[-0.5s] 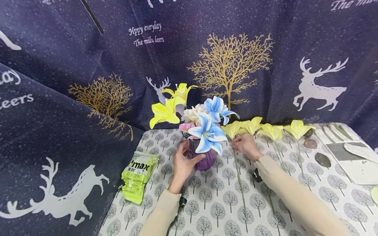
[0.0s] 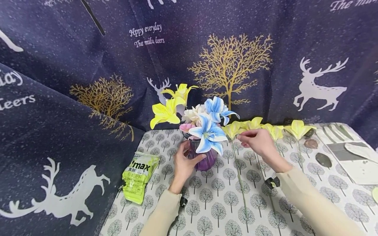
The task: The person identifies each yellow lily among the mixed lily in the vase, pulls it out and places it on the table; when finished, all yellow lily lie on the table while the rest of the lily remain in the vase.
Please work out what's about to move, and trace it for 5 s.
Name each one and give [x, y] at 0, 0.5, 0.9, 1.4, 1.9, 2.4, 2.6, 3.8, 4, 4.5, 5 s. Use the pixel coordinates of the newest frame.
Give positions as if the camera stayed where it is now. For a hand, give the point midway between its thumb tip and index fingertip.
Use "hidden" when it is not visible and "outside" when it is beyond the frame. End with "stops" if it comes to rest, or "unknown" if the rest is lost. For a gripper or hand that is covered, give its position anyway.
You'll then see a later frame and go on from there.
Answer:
yellow lily: [166, 113] [166, 113] [166, 113] [166, 113] [166, 114] [166, 110] [166, 104] [229, 75] [244, 72] [294, 70] [370, 75]
right hand: [239, 137] [231, 124] [191, 114] [182, 119] [177, 125] [173, 119] [175, 116] [214, 95] [224, 94] [263, 91] [319, 90]

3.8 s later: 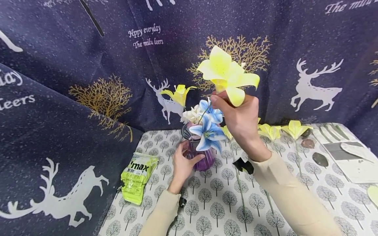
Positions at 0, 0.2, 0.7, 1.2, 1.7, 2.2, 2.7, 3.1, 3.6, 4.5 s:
yellow lily: [227, 75] [242, 73] [292, 71] [369, 76] [344, 115] outside [273, 110] [243, 119] [229, 119] [222, 180]
right hand: [212, 96] [222, 94] [260, 91] [314, 91] outside [351, 111] [261, 125] [237, 131] [225, 131] [220, 145]

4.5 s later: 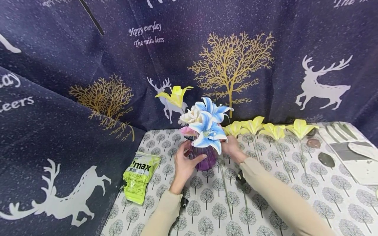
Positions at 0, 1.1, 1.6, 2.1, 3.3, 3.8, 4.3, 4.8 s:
yellow lily: [176, 96] [176, 96] [176, 96] [176, 96] [176, 96] [174, 98] [176, 93] [187, 75]
right hand: [223, 145] [224, 146] [236, 133] [216, 121] [181, 109] [181, 113] [180, 110] [186, 96]

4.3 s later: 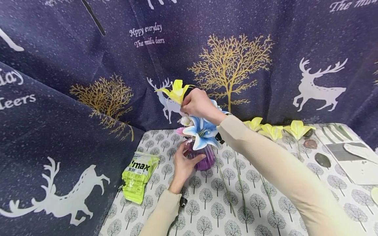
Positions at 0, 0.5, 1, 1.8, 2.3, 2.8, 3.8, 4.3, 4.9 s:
yellow lily: [177, 92] [188, 76] [194, 64] [245, 50] [237, 66] [239, 74] [281, 71] [316, 74] [373, 81]
right hand: [180, 110] [186, 96] [192, 84] [226, 71] [222, 84] [221, 93] [255, 88] [283, 88] [347, 90]

